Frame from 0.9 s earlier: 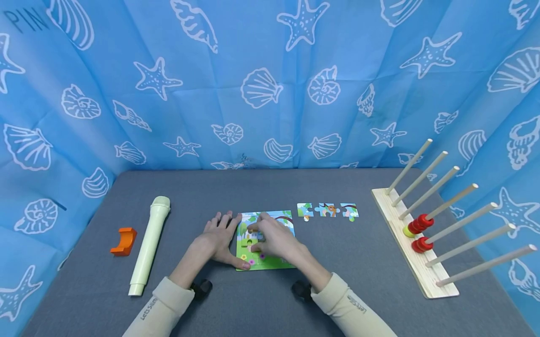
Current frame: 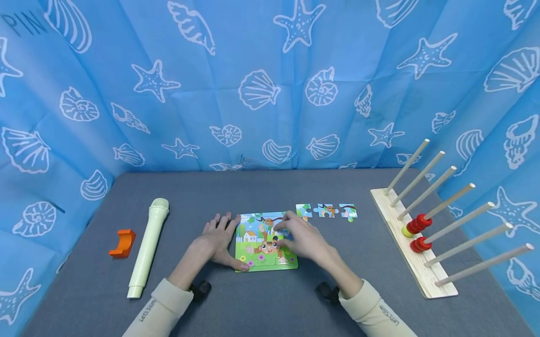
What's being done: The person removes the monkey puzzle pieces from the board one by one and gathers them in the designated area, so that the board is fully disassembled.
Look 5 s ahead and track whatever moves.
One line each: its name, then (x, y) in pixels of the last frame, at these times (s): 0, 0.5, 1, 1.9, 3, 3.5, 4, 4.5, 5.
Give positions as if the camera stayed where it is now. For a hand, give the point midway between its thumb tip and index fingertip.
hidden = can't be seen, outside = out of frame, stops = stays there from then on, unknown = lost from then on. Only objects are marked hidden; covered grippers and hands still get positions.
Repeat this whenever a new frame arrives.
puzzle piece with a white house: (278, 234) (297, 233) (306, 234) stops
right hand: (280, 238) (301, 236) (311, 238) (313, 235) (295, 231) (278, 237) (268, 243) (263, 245) (262, 246)

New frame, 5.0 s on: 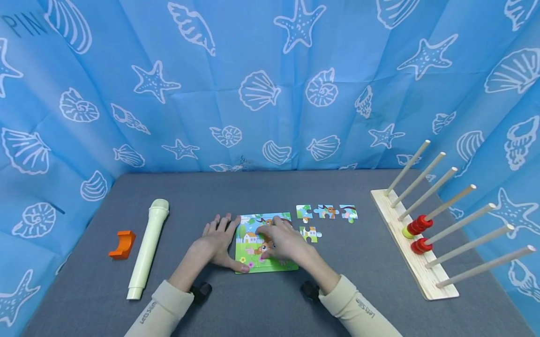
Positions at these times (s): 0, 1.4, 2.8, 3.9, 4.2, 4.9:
right hand: (262, 247) (263, 247) (263, 245) (267, 240) stops

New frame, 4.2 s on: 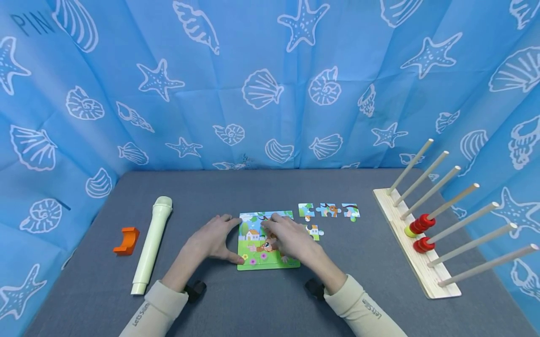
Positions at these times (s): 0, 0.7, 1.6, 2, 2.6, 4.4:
puzzle piece with the monkey's face: (268, 239) (269, 238) (287, 236) (312, 232) (334, 232) hidden
right hand: (271, 237) (272, 234) (290, 234) (315, 229) (338, 229) (312, 233)

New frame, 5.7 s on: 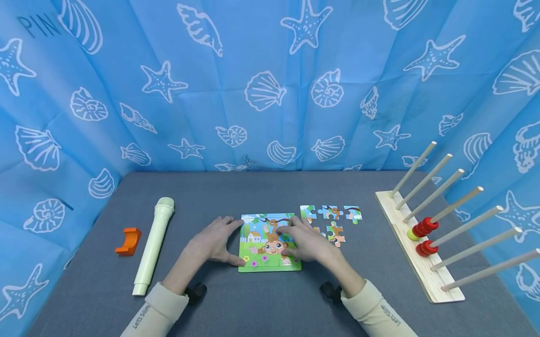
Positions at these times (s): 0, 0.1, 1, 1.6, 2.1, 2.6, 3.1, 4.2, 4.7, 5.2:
puzzle piece with trees and monkey's ear: (288, 241) (288, 241) (288, 240) (287, 239) (288, 238) (298, 234) (328, 233) (357, 234) stops
right hand: (283, 244) (283, 244) (285, 243) (285, 242) (288, 238) (300, 235) (328, 234) (357, 237) (357, 237) (345, 230)

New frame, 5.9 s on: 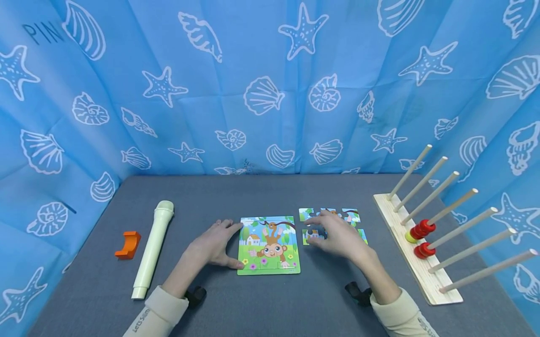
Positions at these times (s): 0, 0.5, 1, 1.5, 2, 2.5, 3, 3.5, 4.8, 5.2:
green corner puzzle piece with flowers: (249, 261) (249, 261) (249, 261) (249, 261) (249, 262) (248, 262) (250, 259) (267, 255) (315, 264) (314, 263)
right hand: (311, 233) (281, 241) (261, 254) (254, 267) (254, 266) (252, 266) (253, 263) (270, 260) (316, 268) (314, 266)

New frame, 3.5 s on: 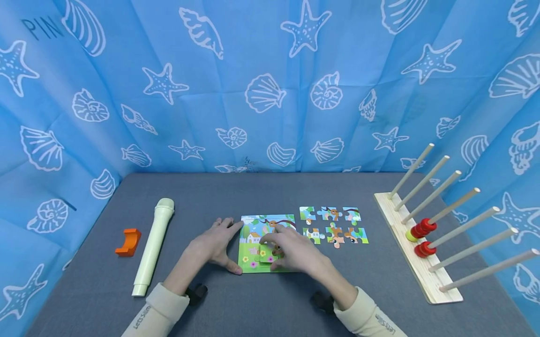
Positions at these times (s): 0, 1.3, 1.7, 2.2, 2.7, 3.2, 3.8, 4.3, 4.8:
green corner puzzle piece with flowers: (267, 254) (316, 262) (315, 261) (315, 255) stops
right hand: (270, 258) (316, 266) (315, 265) (314, 263) (302, 258) (279, 261) (268, 263) stops

